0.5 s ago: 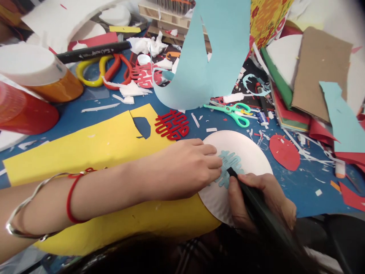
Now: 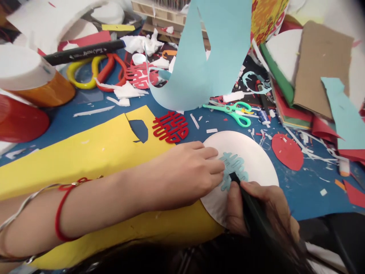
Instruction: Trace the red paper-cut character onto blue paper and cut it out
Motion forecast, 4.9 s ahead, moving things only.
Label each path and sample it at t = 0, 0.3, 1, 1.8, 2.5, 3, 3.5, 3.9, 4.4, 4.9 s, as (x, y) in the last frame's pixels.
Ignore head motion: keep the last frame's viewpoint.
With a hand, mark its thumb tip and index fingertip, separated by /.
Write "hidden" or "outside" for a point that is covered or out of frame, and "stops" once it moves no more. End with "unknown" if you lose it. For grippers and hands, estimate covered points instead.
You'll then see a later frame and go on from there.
dark green utility knife: (265, 228) (260, 227) (292, 245) (331, 255) (283, 244) (269, 233) (269, 234) (271, 233) (341, 181) (338, 175)
left hand: (217, 180)/(214, 185) (219, 180)/(219, 179) (209, 179)/(238, 168) (229, 192)/(217, 185) (225, 193)/(215, 189) (222, 190)/(211, 189) (220, 189)/(211, 189) (221, 189)/(211, 190) (222, 197)/(223, 189) (221, 197)/(224, 189)

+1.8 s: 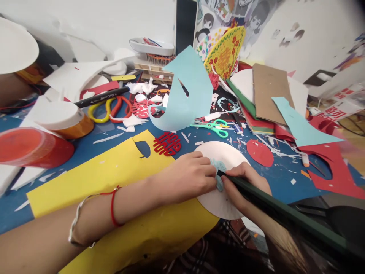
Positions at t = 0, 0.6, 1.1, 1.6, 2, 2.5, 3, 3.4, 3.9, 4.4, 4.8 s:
dark green utility knife: (285, 215) (255, 216) (251, 215) (247, 212) (250, 212) (280, 164) (277, 160) (277, 160) (273, 153) stops
left hand: (217, 187)/(208, 185) (214, 188)/(207, 189) (211, 187)/(205, 189) (210, 186)/(205, 189) (211, 187)/(205, 190) (213, 192)/(214, 188) stops
right hand: (225, 178)/(229, 181) (222, 181)/(228, 187) (226, 189)/(230, 187) (226, 185)/(227, 190) (226, 185)/(231, 187) (230, 178)/(233, 181) (230, 178)/(235, 180) (231, 177)/(236, 179) (228, 168)/(232, 164) (227, 170)/(228, 168) (228, 169)/(229, 168)

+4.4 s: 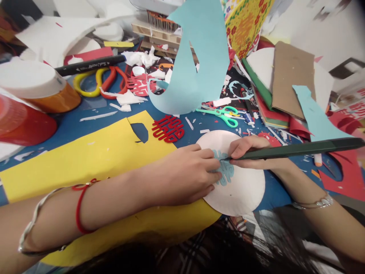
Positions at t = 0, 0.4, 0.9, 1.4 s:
dark green utility knife: (294, 150) (296, 151) (299, 150) (288, 207)
right hand: (234, 163)/(236, 161) (234, 162)/(237, 161) (229, 156)/(236, 155) (229, 163)/(238, 169)

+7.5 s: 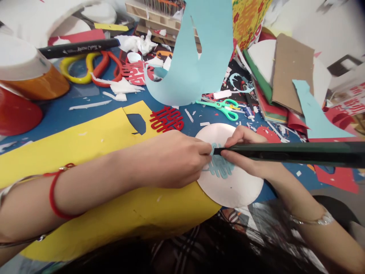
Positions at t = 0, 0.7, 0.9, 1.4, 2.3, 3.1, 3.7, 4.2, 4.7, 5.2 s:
dark green utility knife: (291, 152) (273, 203) (271, 200) (252, 203) (286, 196) (290, 202) (284, 206) (290, 172) (293, 137) (282, 133)
left hand: (203, 165)/(200, 166) (204, 163)/(198, 169) (204, 164)/(196, 170) (204, 165)/(196, 169) (202, 163)/(199, 168) (204, 164)/(202, 166) (204, 163)/(202, 165) (204, 163)/(200, 167) (205, 165)/(208, 165) (205, 168)/(207, 168)
right hand: (223, 151)/(230, 150) (221, 160)/(229, 166) (221, 160)/(230, 167) (220, 164)/(227, 171) (223, 168)/(232, 168) (232, 170)/(228, 165) (232, 173)/(228, 172) (238, 169)/(236, 166) (236, 162)/(233, 159) (236, 158)/(235, 156)

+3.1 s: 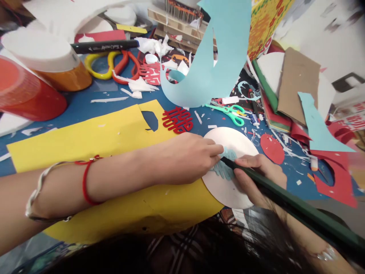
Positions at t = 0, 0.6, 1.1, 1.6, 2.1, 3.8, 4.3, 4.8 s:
dark green utility knife: (291, 204) (285, 208) (292, 177) (297, 144) (287, 140) (292, 157) (295, 143) (290, 130)
right hand: (235, 172)/(233, 166) (236, 174)/(233, 172) (241, 171)/(240, 167) (240, 164)/(238, 160) (240, 161)/(239, 158) (242, 163)/(248, 164) (244, 161)/(247, 162) (244, 158)/(245, 157)

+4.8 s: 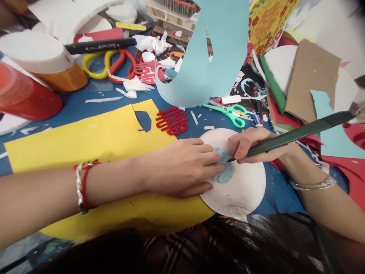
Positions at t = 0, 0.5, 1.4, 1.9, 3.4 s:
dark green utility knife: (292, 136) (285, 134) (308, 110) (303, 123) (302, 131)
small blue paper character cutout: hidden (222, 165) (222, 164) (218, 153) (218, 124)
right hand: (240, 163)/(240, 163) (242, 162)/(241, 162) (270, 132)/(256, 139) (258, 140)/(231, 144) (269, 133)/(242, 133)

